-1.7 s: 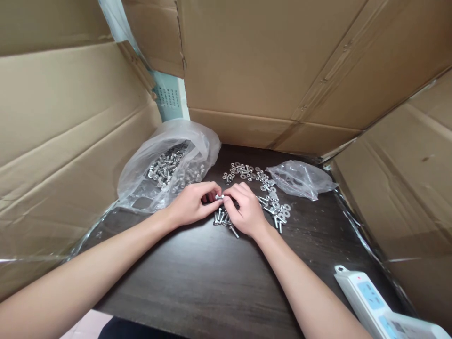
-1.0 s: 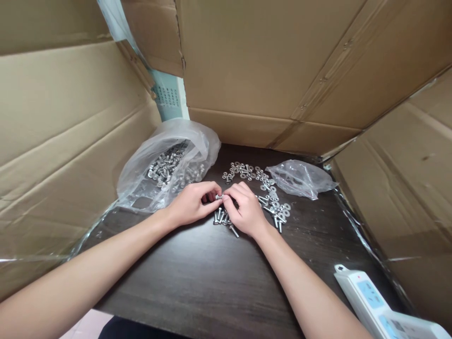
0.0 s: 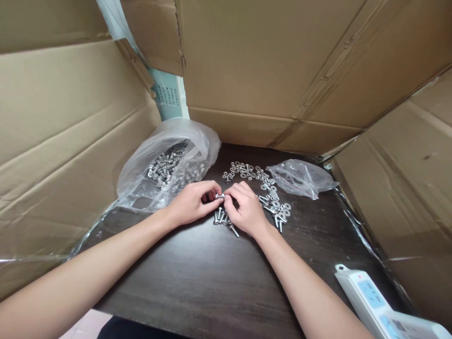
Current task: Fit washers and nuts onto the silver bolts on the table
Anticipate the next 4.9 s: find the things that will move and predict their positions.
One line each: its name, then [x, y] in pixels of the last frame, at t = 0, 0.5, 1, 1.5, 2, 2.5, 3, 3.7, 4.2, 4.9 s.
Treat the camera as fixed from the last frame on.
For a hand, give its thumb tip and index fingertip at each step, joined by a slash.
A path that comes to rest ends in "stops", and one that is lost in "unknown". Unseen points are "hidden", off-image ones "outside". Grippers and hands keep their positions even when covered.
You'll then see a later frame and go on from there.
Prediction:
left hand: [221, 199]/[219, 198] [220, 200]/[218, 200] [221, 200]/[219, 197] [221, 200]/[224, 193] [214, 195]/[222, 189] [213, 199]/[223, 189] stops

